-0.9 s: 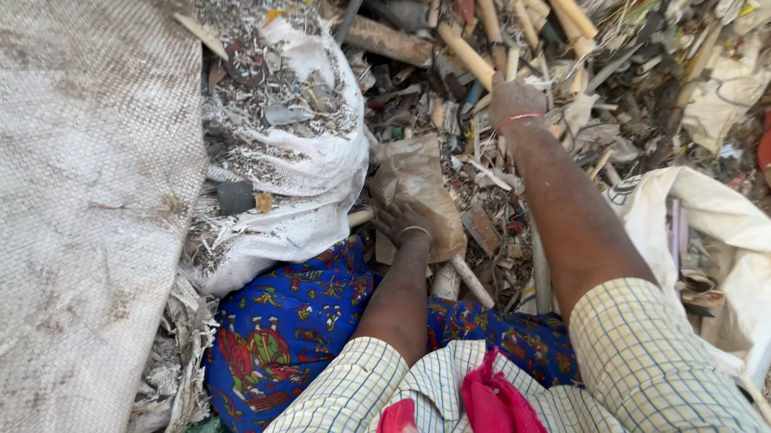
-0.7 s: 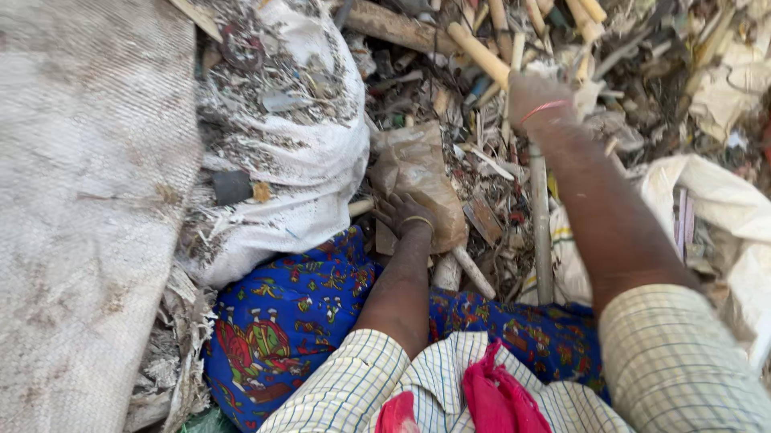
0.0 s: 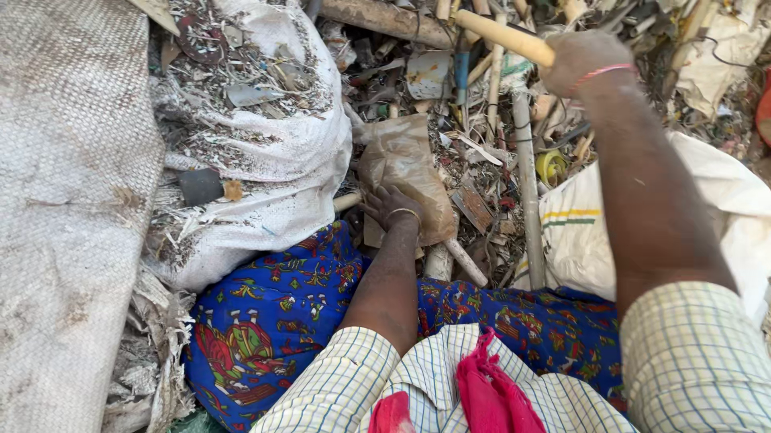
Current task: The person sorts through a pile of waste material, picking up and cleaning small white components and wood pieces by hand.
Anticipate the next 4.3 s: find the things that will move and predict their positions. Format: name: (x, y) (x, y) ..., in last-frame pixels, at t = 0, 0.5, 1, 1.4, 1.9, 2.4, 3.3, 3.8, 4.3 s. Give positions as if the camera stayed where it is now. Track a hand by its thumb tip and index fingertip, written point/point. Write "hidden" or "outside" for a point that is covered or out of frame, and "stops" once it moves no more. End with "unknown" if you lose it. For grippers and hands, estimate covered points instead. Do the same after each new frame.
wooden-handled hand rake: (504, 36) (477, 101) (500, 207) (511, 93) (486, 135) (515, 222) (483, 107) (514, 234) (501, 98)
brown crumpled sheet: (404, 171) (408, 170) (395, 172) (390, 173) (388, 173) (385, 174) (378, 173) (377, 190) (374, 190)
left hand: (407, 201)/(386, 188) (408, 190)/(386, 182) (420, 184)/(395, 169) (411, 194)/(389, 180) (411, 193)/(389, 182) (420, 188)/(395, 177) (415, 183)/(386, 177) (429, 189)/(395, 172) (413, 185)/(385, 178)
right hand: (554, 77)/(553, 59) (508, 142)/(506, 126) (571, 236)/(545, 206) (557, 127)/(556, 120) (525, 170)/(516, 144) (586, 252)/(556, 213) (535, 149)/(517, 119) (603, 264)/(559, 230) (537, 131)/(538, 121)

